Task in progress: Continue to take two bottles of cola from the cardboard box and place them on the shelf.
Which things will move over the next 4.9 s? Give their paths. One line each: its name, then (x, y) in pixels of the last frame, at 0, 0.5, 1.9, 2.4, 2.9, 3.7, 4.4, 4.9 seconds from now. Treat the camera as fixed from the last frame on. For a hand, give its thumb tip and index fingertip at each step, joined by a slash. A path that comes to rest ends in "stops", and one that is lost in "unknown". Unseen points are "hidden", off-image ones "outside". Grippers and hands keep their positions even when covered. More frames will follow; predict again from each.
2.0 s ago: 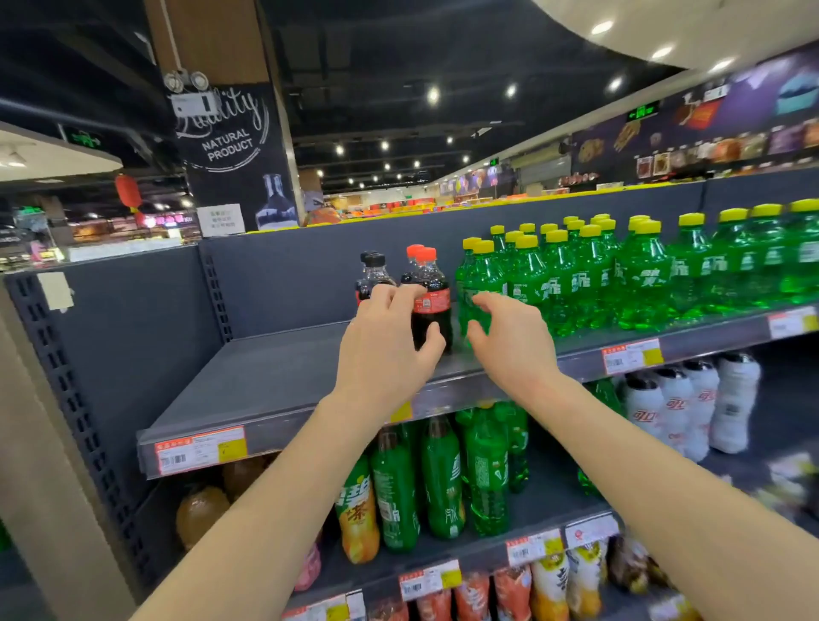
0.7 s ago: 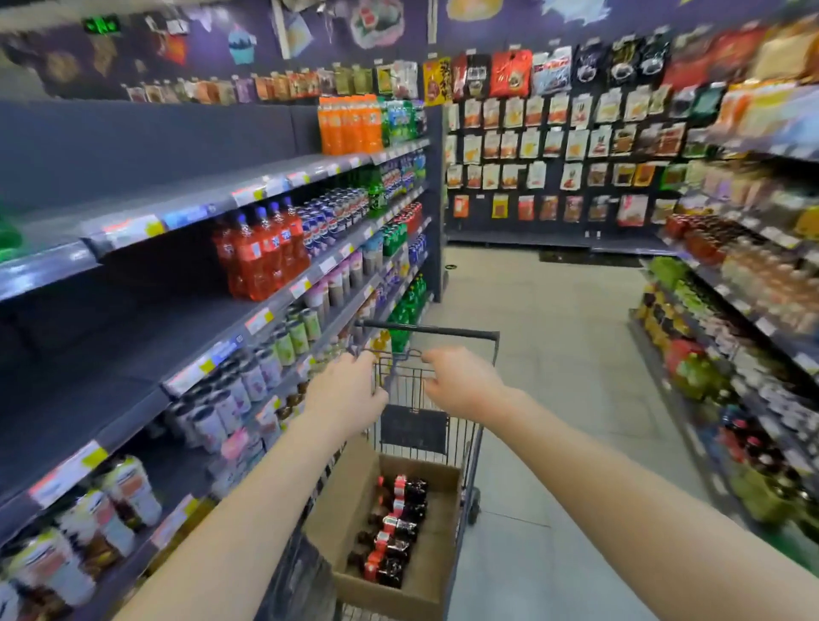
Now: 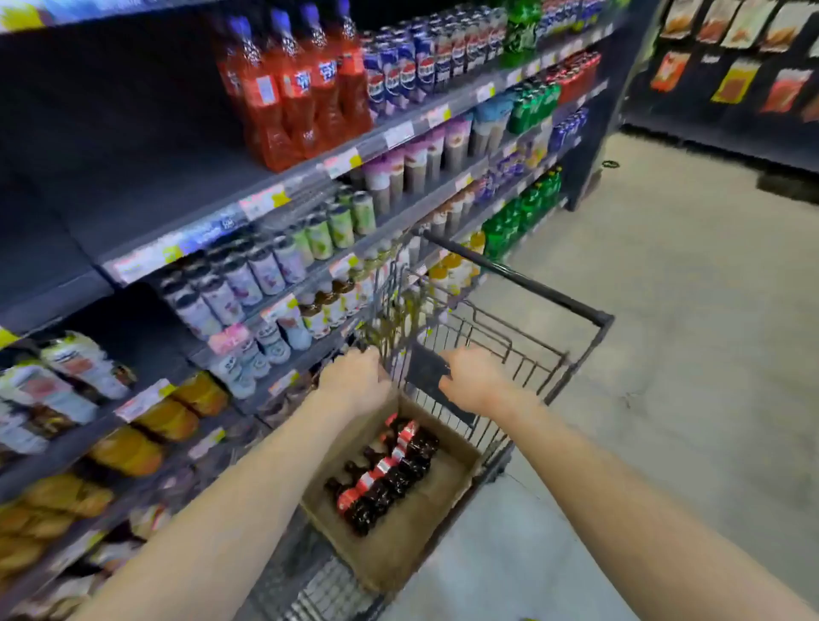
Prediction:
small cola bottle with black cap: (352, 506) (352, 506) (348, 509) (350, 487) (299, 433) (45, 580) hidden hidden
small cola bottle with red cap: (411, 443) (411, 443) (408, 446) (401, 437) (357, 393) (234, 421) hidden hidden
left hand: (388, 377)/(374, 360) (370, 431)/(344, 428) (361, 498)/(331, 508) (364, 478)/(330, 477) (320, 427)/(276, 415) (130, 551)/outside unknown
right hand: (447, 373)/(452, 369) (426, 396)/(428, 395) (400, 456)/(402, 426) (394, 447)/(389, 420) (354, 411)/(349, 371) (228, 476)/(207, 370) unknown

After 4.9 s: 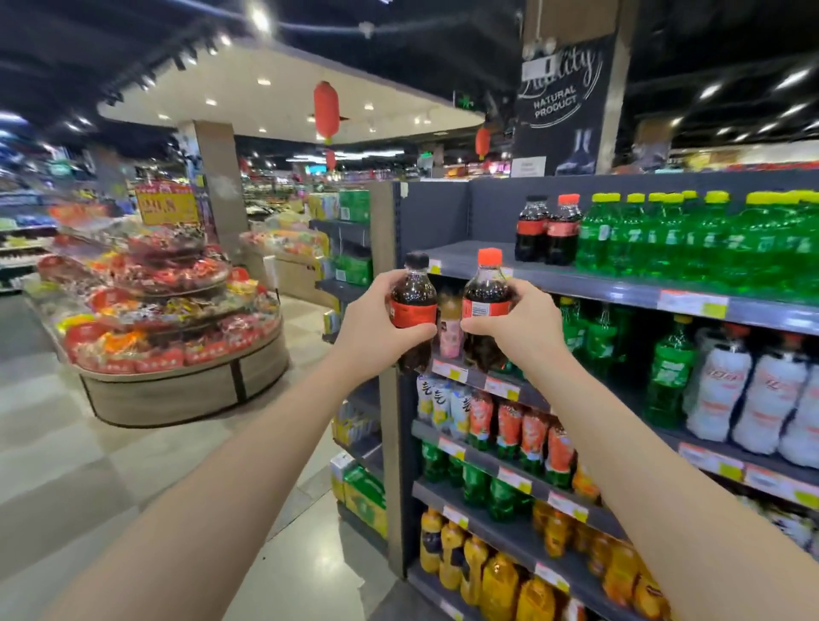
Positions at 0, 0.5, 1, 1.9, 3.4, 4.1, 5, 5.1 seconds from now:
small cola bottle with black cap: (413, 312) (412, 238) (432, 213) (449, 209) (479, 220) (490, 223) (460, 218) (460, 218)
small cola bottle with red cap: (488, 309) (465, 230) (462, 205) (484, 222) (487, 212) stops
left hand: (432, 328)/(410, 273) (427, 248)/(411, 213) (444, 221)/(436, 200) (459, 216)/(454, 198) (489, 229)/(486, 210) (502, 230)/(498, 212) (459, 238)/(463, 225) (450, 246)/(456, 231)
right hand: (461, 325)/(482, 294) (452, 242)/(467, 222) (454, 214)/(476, 193) (479, 229)/(497, 221) (492, 233)/(499, 227) (503, 238)/(510, 233) (484, 245)/(494, 240) (477, 252)/(489, 248)

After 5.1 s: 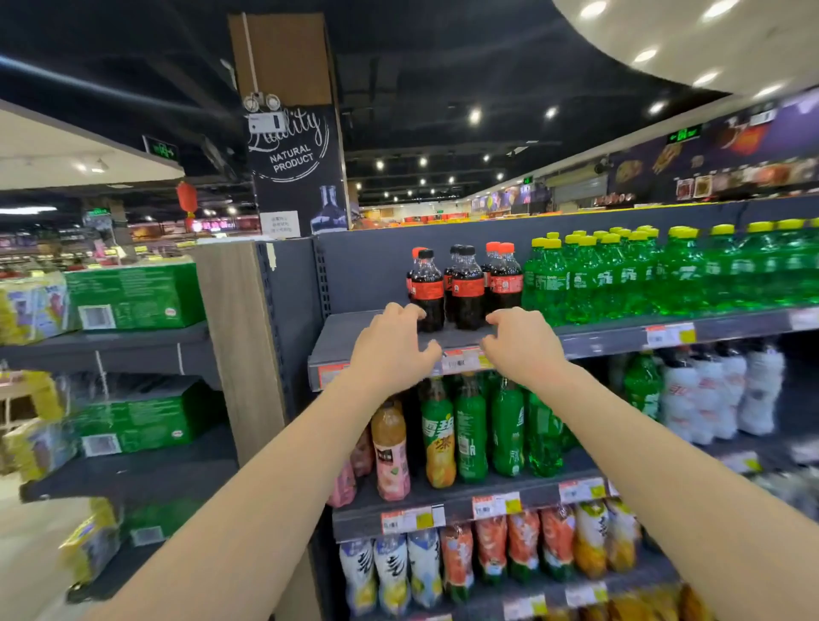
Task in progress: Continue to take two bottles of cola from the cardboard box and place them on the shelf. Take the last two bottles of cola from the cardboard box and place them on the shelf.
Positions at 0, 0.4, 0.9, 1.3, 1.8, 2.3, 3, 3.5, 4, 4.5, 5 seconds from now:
left hand: (435, 340)/(421, 313) (595, 447)/(567, 400) outside unknown
right hand: (493, 340)/(491, 329) (644, 456)/(636, 402) outside unknown

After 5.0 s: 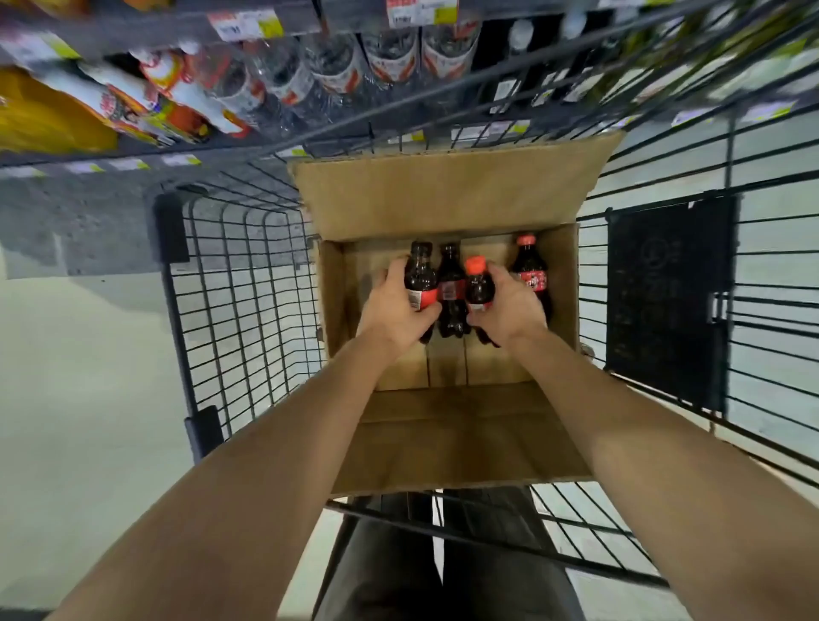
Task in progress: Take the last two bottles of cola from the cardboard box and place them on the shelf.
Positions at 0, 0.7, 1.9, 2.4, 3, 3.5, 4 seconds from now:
small cola bottle with black cap: (421, 292) (417, 250) hidden hidden hidden hidden hidden
small cola bottle with red cap: (480, 300) (590, 305) hidden hidden hidden hidden hidden
left hand: (435, 304)/(411, 261) (450, 307)/(409, 159) unknown
right hand: (468, 315)/(480, 269) (529, 351)/(604, 268) unknown

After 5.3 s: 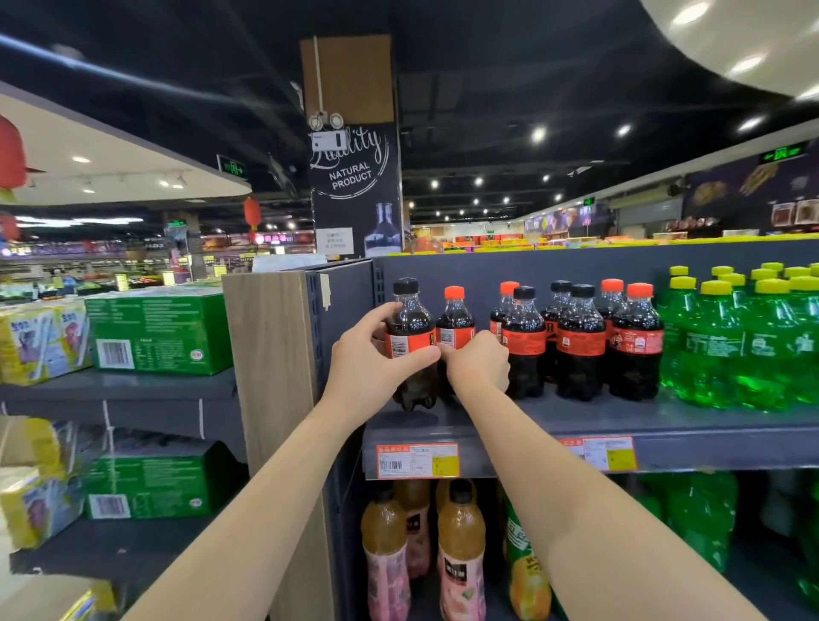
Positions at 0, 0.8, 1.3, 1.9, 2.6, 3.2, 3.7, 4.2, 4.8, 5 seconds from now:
small cola bottle with black cap: (411, 344) (406, 351) (419, 354) (451, 351) (472, 346) (471, 343) (472, 342) (471, 349) stops
small cola bottle with red cap: (456, 339) (454, 333) (463, 334) (464, 318) (464, 318) (464, 318) (464, 318) (464, 318) hidden hidden
left hand: (436, 352)/(404, 302) (429, 359)/(400, 311) (443, 358)/(409, 310) (478, 354)/(442, 313) (478, 357)/(457, 316) (476, 353)/(459, 315) (476, 357)/(448, 321) (511, 411)/(502, 369) outside unknown
right hand: (438, 343)/(467, 349) (435, 337)/(464, 344) (441, 339)/(471, 346) (486, 350)/(477, 339) (477, 365)/(485, 352) (477, 359)/(487, 370) (485, 365)/(488, 372) (560, 401)/(537, 373) outside unknown

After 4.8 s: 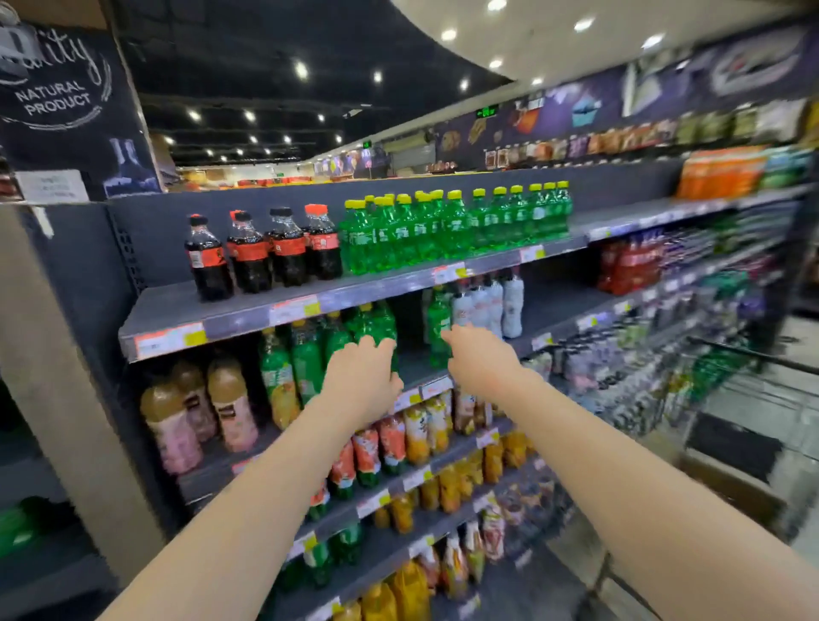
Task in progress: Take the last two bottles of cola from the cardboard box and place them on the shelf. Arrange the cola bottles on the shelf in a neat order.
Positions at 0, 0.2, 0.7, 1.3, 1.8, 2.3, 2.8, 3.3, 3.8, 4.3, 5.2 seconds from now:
small cola bottle with black cap: hidden hidden (697, 514) (697, 514) (697, 514) (697, 514) (697, 514) (692, 511) (696, 503) (675, 433) (693, 384)
small cola bottle with red cap: hidden hidden (705, 493) (705, 493) (705, 493) (705, 493) (705, 493) (700, 496) (707, 497) (684, 415) (683, 354)
left hand: (397, 372)/(389, 341) (535, 374)/(519, 349) outside (786, 426)/(762, 413) (715, 419)/(691, 411) (697, 444)/(680, 445) (713, 490)/(695, 497) (705, 508)/(681, 510) (709, 502)/(677, 496) (693, 435)/(662, 427) (696, 384)/(674, 371)
right hand: (460, 352)/(452, 340) (595, 369)/(584, 358) outside outside (749, 420)/(744, 423) (721, 441)/(723, 445) (725, 472)/(724, 476) (706, 497)/(698, 484) (709, 501)/(704, 492) (690, 418)/(678, 410) (698, 363)/(661, 346)

